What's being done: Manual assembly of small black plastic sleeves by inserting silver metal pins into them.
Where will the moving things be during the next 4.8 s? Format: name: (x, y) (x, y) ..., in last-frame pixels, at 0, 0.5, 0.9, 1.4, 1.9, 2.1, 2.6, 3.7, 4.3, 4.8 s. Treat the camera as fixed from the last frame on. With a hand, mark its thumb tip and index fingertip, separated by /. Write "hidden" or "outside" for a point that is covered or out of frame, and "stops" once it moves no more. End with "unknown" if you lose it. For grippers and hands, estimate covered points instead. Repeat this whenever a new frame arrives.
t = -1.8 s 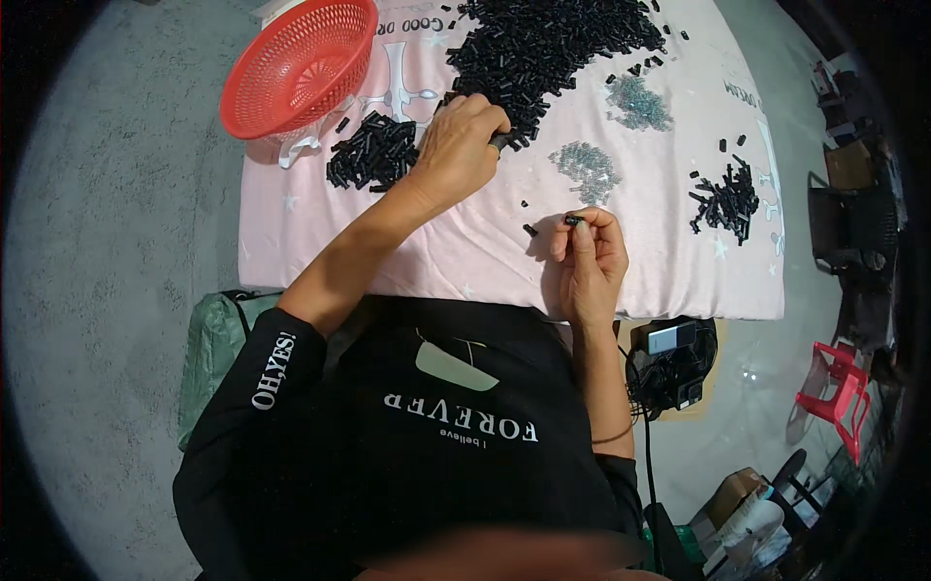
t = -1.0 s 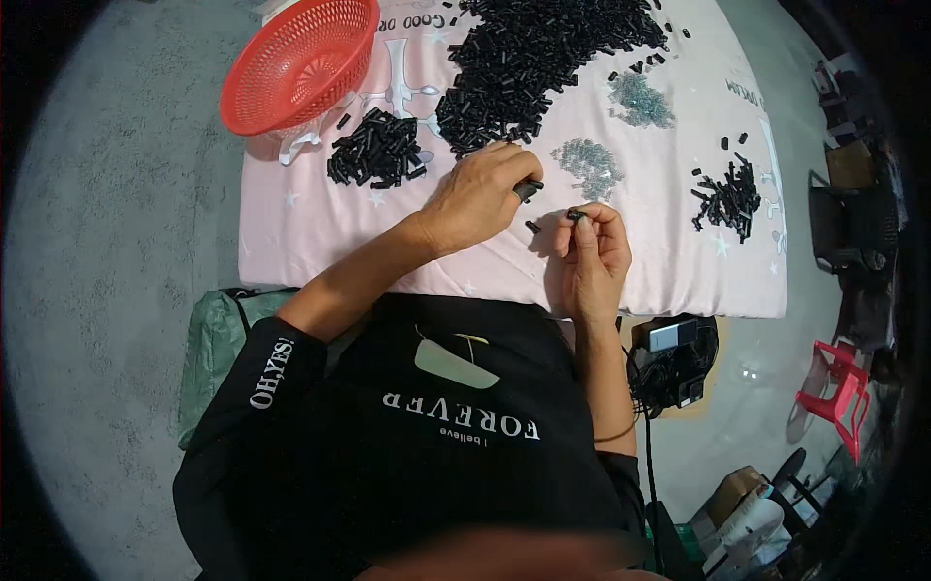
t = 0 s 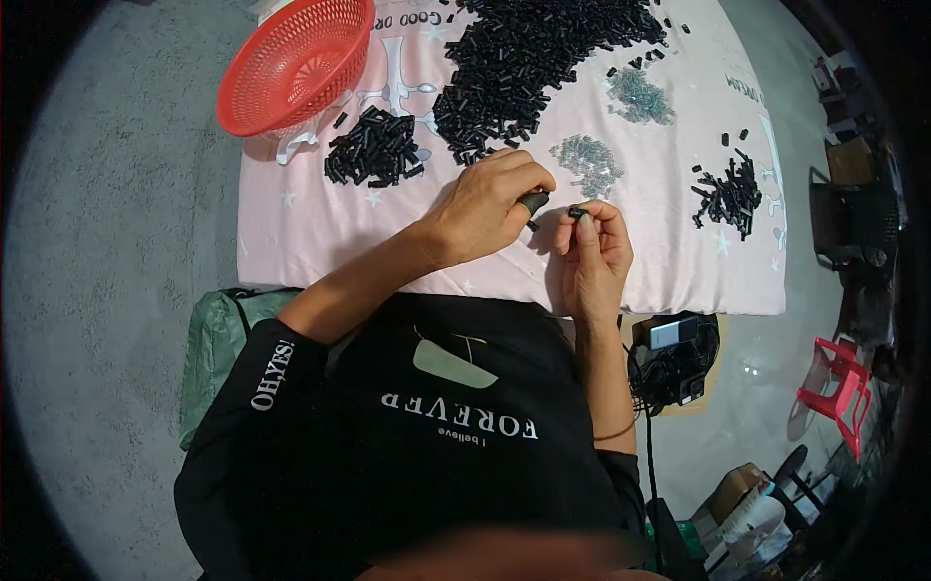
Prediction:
black plastic sleeve: (532, 225) (532, 225) (532, 225) (532, 225) (532, 225) (532, 225) (537, 218) (564, 216) (563, 221) (563, 224)
left hand: (524, 197)/(544, 187) (500, 185)/(522, 179) (504, 218)/(524, 212) (513, 241)/(534, 230) (511, 235)/(521, 222) (513, 235)/(521, 221) (518, 227)/(525, 210) (537, 222)/(553, 211) (530, 221)/(549, 216) (527, 225)/(546, 221)

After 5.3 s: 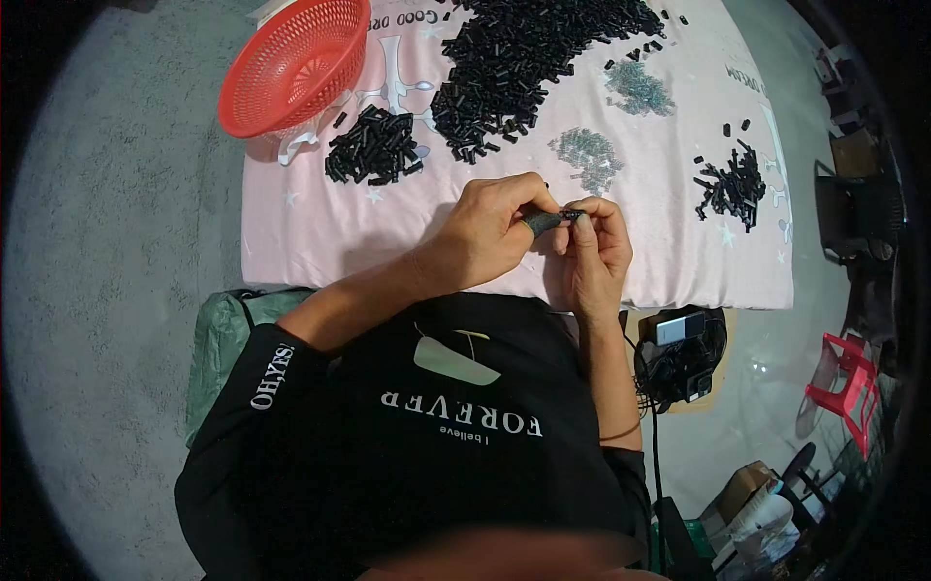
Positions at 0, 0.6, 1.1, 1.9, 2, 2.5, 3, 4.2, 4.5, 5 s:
black plastic sleeve: (564, 215) (564, 216) (563, 222) (562, 219) (562, 219) (564, 221) (569, 224) (566, 231) (566, 234) (569, 239)
left hand: (528, 220)/(548, 215) (531, 223)/(548, 218) (527, 230)/(545, 223) (523, 227)/(542, 222) (521, 226)/(543, 221) (534, 230)/(549, 225) (545, 231)/(552, 222) (552, 243)/(573, 213) (548, 247)/(584, 216) (558, 251)/(579, 221)

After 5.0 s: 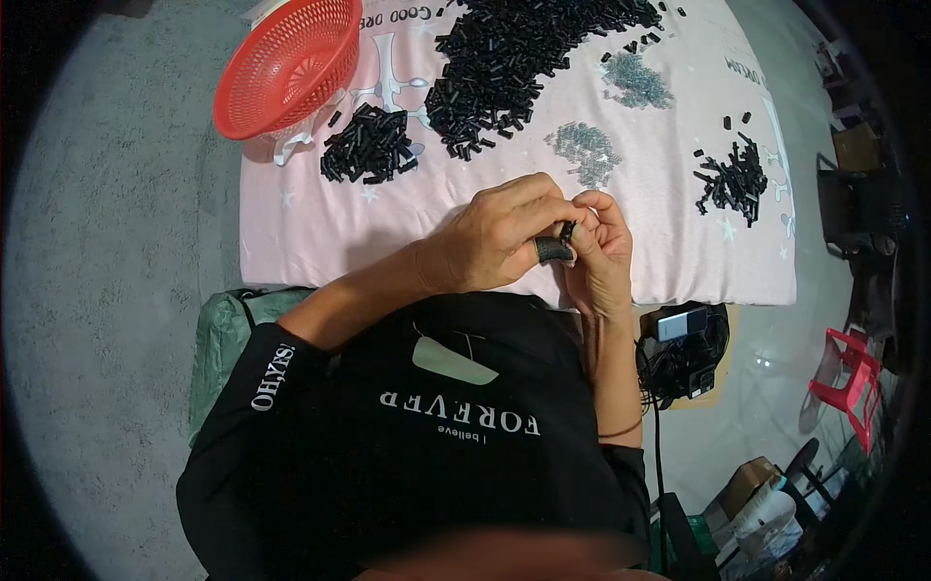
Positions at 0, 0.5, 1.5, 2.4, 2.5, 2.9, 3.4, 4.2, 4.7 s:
small black plastic sleeve piece: (538, 183) (538, 183) (538, 183) (553, 211) (561, 211) (566, 204) stops
left hand: (555, 247)/(576, 217) (557, 241)/(577, 220) (447, 173)/(471, 156) (509, 190)/(522, 180) (483, 160)/(499, 150) (479, 148)/(489, 140) (474, 136)/(499, 119) (473, 131)/(496, 119) (473, 152)/(487, 142)
right hand: (575, 226)/(577, 200) (574, 232)/(577, 202) (591, 212)/(590, 195) (558, 219)/(557, 206) (564, 216)/(561, 205) (573, 211)/(572, 197) (568, 214)/(570, 198) (574, 212)/(579, 196) (576, 210)/(579, 196)

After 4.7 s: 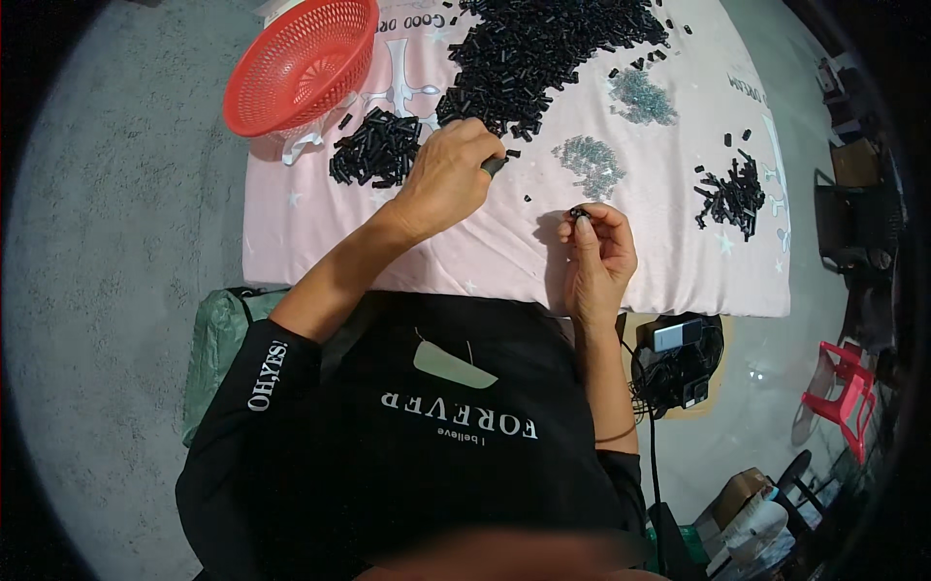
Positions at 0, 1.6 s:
left hand: (482, 160)/(496, 152) (489, 119)/(515, 112)

